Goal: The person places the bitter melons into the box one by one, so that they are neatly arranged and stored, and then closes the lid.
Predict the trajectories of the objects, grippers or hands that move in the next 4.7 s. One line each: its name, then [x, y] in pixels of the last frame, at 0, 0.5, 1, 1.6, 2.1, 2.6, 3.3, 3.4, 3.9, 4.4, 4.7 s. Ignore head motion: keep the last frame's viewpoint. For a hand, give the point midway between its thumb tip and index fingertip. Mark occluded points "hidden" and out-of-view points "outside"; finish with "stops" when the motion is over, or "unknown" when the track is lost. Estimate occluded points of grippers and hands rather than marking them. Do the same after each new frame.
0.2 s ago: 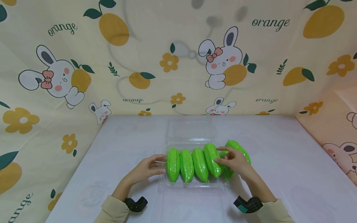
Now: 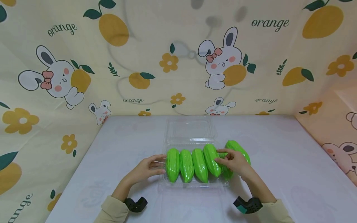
right hand: [219, 155] [221, 155] [225, 152] [230, 149] [232, 146] [235, 145] [238, 145] [239, 145] [240, 145] [243, 146] [245, 148]

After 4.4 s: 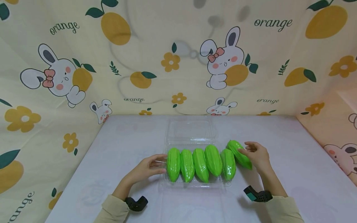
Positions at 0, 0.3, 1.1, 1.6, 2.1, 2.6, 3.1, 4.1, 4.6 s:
green bitter melon: [239, 154] [239, 154] [239, 153] [239, 153] [239, 153] [239, 153] [239, 152] [236, 149] [231, 149]
right hand: [245, 147] [246, 148] [246, 148] [245, 150] [244, 150] [244, 150] [244, 148] [240, 145] [236, 145]

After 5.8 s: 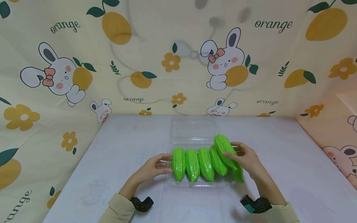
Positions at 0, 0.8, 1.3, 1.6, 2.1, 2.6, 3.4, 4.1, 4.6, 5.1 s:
green bitter melon: [226, 152] [221, 154] [218, 156] [214, 156] [208, 160] [203, 162] [197, 162] [190, 163] stops
right hand: [230, 148] [225, 149] [222, 151] [218, 152] [212, 155] [205, 157] [200, 157] [193, 156] [193, 156] [200, 161]

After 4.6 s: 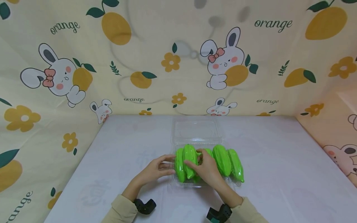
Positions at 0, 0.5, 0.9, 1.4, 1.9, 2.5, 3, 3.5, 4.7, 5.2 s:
right hand: [194, 155] [201, 160] [207, 163] [216, 157] [229, 149] [237, 148] [241, 147] [243, 147] [243, 152] [240, 156]

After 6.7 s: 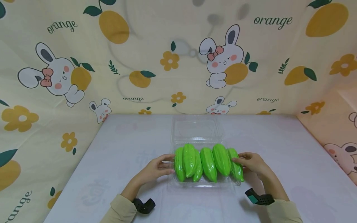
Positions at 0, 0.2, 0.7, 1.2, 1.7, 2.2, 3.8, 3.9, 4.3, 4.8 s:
green bitter melon: [236, 165] [237, 164] [237, 164] [238, 163] [238, 162] [241, 160] [237, 157] [236, 157] [232, 158] [228, 159]
right hand: [238, 158] [239, 158] [241, 157] [241, 157] [242, 156] [245, 154] [240, 149] [240, 149] [236, 149] [233, 149]

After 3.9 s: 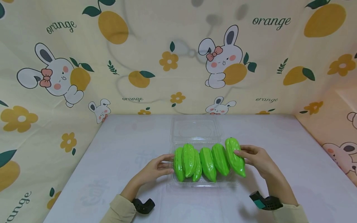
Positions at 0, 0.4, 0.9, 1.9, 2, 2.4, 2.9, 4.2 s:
green bitter melon: [235, 157] [231, 158] [227, 159] [214, 160] [213, 160] [209, 160] [205, 159] [203, 158]
right hand: [239, 149] [236, 149] [232, 149] [219, 150] [218, 149] [214, 149] [210, 149] [209, 150]

